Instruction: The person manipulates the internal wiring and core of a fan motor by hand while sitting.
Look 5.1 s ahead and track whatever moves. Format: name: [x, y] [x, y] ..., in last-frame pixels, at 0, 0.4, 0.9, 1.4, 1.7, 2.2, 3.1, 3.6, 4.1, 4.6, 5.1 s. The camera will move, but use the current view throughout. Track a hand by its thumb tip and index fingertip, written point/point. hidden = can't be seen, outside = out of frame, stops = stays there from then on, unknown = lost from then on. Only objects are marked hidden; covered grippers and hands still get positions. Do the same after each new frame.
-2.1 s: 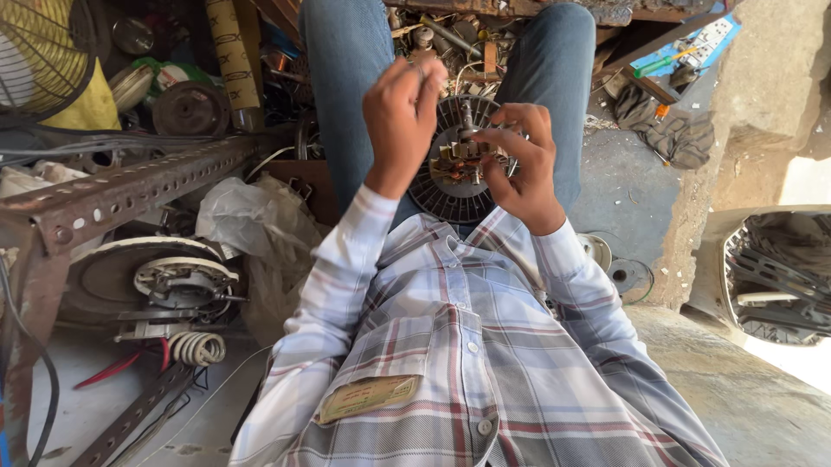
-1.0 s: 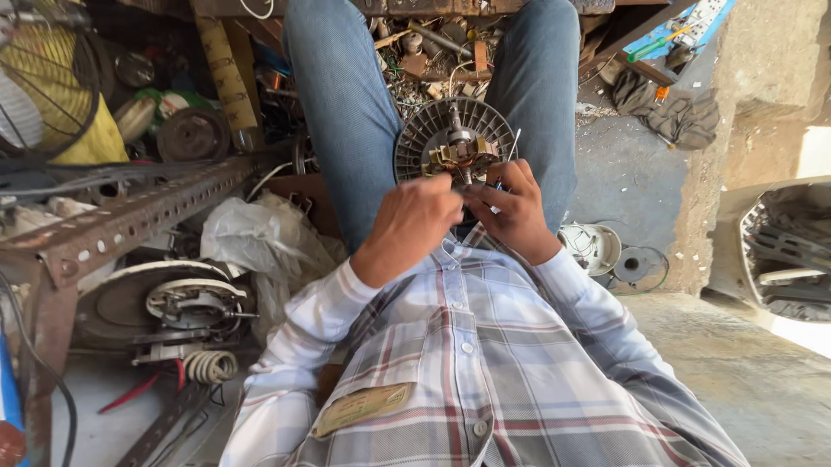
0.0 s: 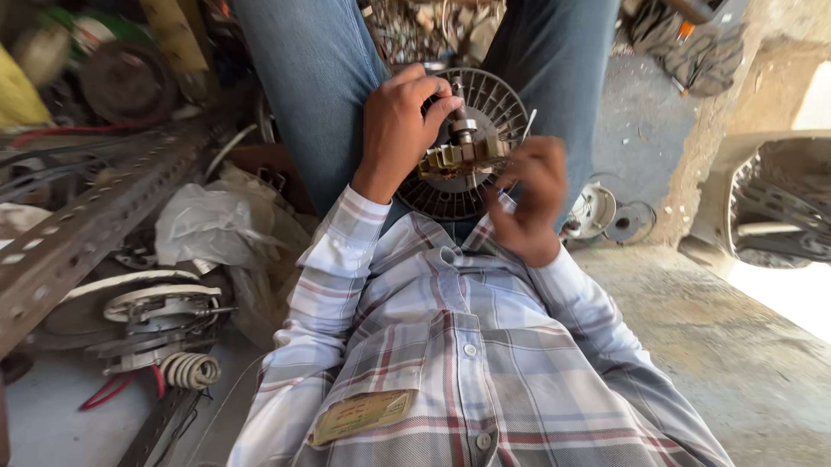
fan motor stator with shaft and copper windings: [465, 154] [461, 176] [475, 186] [473, 165] [483, 149] [493, 155] [487, 149] [491, 160] [487, 156] [488, 175] [478, 173]
left hand: [459, 99]/[442, 99] [459, 113]/[441, 110] [452, 125]/[432, 112] [480, 219]/[473, 211] [491, 206]/[481, 203] [510, 147]/[495, 151] [479, 194]/[473, 188] [448, 113]/[441, 115] [470, 192]/[464, 193] [468, 143]/[462, 140] [448, 144]/[441, 139]
right hand: [493, 191]/[504, 180] [519, 168]/[480, 168] [531, 154]/[484, 172] [516, 167]/[517, 148] [486, 184]/[495, 174] [483, 169]/[488, 166] [530, 161]/[519, 128] [541, 170]/[526, 145] [512, 181]/[518, 167] [507, 178]/[492, 148] [505, 156]/[483, 142]

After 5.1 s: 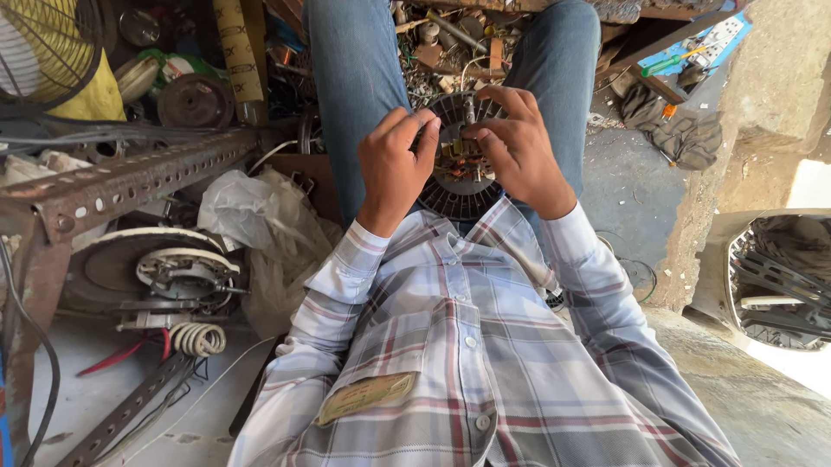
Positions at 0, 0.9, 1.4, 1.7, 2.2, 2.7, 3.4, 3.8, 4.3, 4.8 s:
fan motor stator with shaft and copper windings: [464, 156] [466, 149] [483, 157] [468, 153] [467, 145] [475, 153] [466, 146] [480, 156] [468, 151] [470, 151]
left hand: [437, 122]/[432, 121] [462, 200]/[469, 193] [484, 127]/[477, 133] [473, 106]/[461, 104] [473, 196]/[465, 188] [486, 108]/[470, 111] [470, 207]/[466, 199] [491, 102]/[478, 110] [437, 83]/[428, 91] [449, 152]/[437, 154]
right hand: [485, 138]/[468, 131] [490, 133]/[492, 119] [475, 169]/[483, 169] [509, 149]/[511, 131] [501, 127]/[498, 120] [478, 168]/[484, 165] [482, 177]/[477, 166] [479, 171]/[481, 166] [510, 134]/[499, 129] [505, 125]/[483, 137]

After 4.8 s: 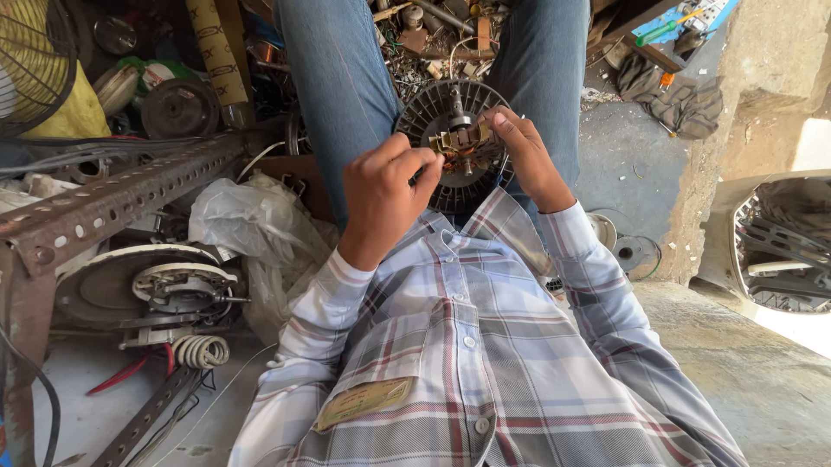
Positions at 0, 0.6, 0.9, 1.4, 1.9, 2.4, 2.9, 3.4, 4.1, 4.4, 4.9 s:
left hand: [441, 151]/[429, 155] [449, 155]/[438, 157] [462, 199]/[461, 191] [432, 144]/[427, 138] [475, 201]/[472, 196] [465, 192]/[461, 189] [460, 181]/[453, 174] [450, 172]/[444, 166] [446, 173]/[446, 169] [440, 174]/[439, 174] [441, 170]/[437, 170]
right hand: [498, 115]/[476, 129] [488, 107]/[471, 120] [487, 143]/[494, 117] [487, 157]/[488, 141] [493, 162]/[496, 150] [468, 179]/[453, 162] [458, 170]/[450, 155] [451, 165]/[445, 157] [455, 165]/[451, 157] [456, 174]/[452, 168] [473, 183]/[472, 178]

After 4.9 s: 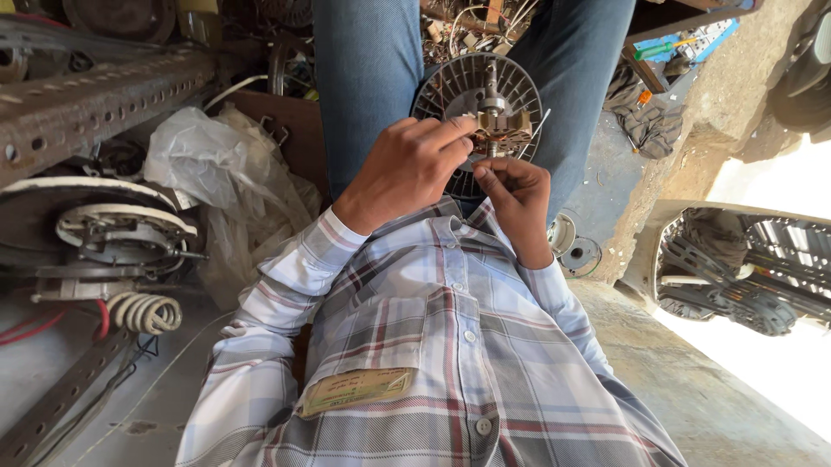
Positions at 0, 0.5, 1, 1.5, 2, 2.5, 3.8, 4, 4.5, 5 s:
left hand: [462, 154]/[457, 153] [514, 70]/[494, 76] [474, 61]/[457, 62] [474, 195]/[479, 177] [521, 75]/[507, 80] [481, 141]/[463, 142] [490, 187]/[485, 175] [489, 185]/[480, 180] [487, 70]/[473, 61] [479, 176]/[473, 174]
right hand: [477, 171]/[476, 165] [482, 154]/[482, 154] [533, 108]/[492, 120] [527, 134]/[529, 125] [491, 147]/[497, 141] [526, 89]/[494, 106] [534, 121]/[534, 101] [484, 169]/[486, 155] [535, 128]/[530, 117] [519, 93]/[488, 113]

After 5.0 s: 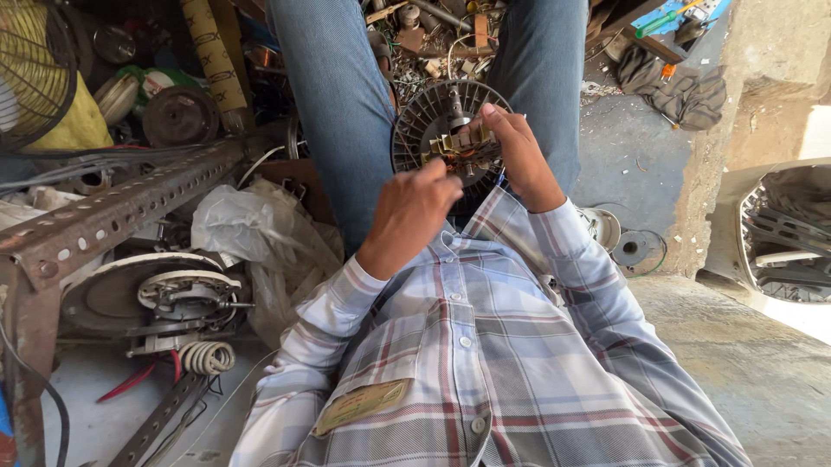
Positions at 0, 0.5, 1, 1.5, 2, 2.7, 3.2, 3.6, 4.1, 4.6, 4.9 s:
fan motor stator with shaft and copper windings: [461, 143] [482, 149] [463, 149] [464, 147] [481, 148] [465, 152] [462, 150] [464, 146] [452, 153] [447, 148] [445, 139]
left hand: [461, 191]/[455, 191] [478, 159]/[467, 161] [448, 98]/[438, 98] [468, 200]/[457, 209] [485, 109]/[470, 116] [453, 97]/[447, 91] [453, 89]/[445, 84] [452, 85]/[442, 84] [442, 86]/[434, 85] [436, 88]/[434, 73] [437, 87]/[435, 73]
right hand: [490, 107]/[468, 132] [474, 183]/[482, 171] [498, 114]/[471, 130] [498, 146]/[498, 139] [478, 167]/[483, 160] [500, 122]/[475, 133] [480, 161]/[472, 146] [506, 172]/[512, 166] [510, 153]/[506, 136] [469, 189]/[483, 152] [478, 160]/[476, 141]

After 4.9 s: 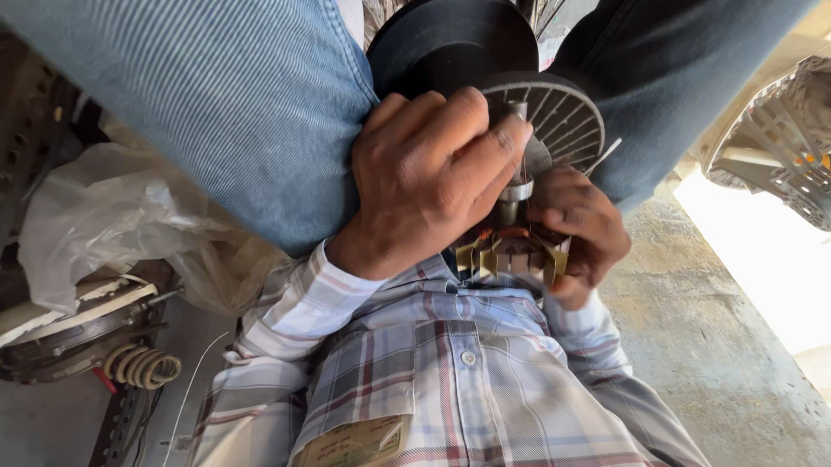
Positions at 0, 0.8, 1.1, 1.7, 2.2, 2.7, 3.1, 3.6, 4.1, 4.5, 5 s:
fan motor stator with shaft and copper windings: [510, 246] [514, 180] [530, 195] [517, 185] [541, 250] [520, 210] [519, 206] [526, 156] [516, 156] [529, 192] [508, 172]
left hand: [514, 136]/[521, 119] [511, 285]/[512, 277] [525, 279]/[522, 269] [506, 261]/[506, 247] [553, 248]/[544, 219] [502, 249]/[490, 229] [490, 257]/[495, 246] [596, 156]/[577, 157] [507, 209]/[492, 204] [515, 246]/[505, 245] [537, 102]/[516, 94]
right hand: [550, 287]/[544, 217] [584, 153]/[518, 152] [597, 192]/[521, 156] [595, 180]/[547, 140] [600, 276]/[559, 207] [600, 209]/[534, 158] [518, 229]/[510, 234] [524, 170]/[528, 172] [578, 120]/[539, 115] [509, 213]/[520, 213] [582, 180]/[557, 163]

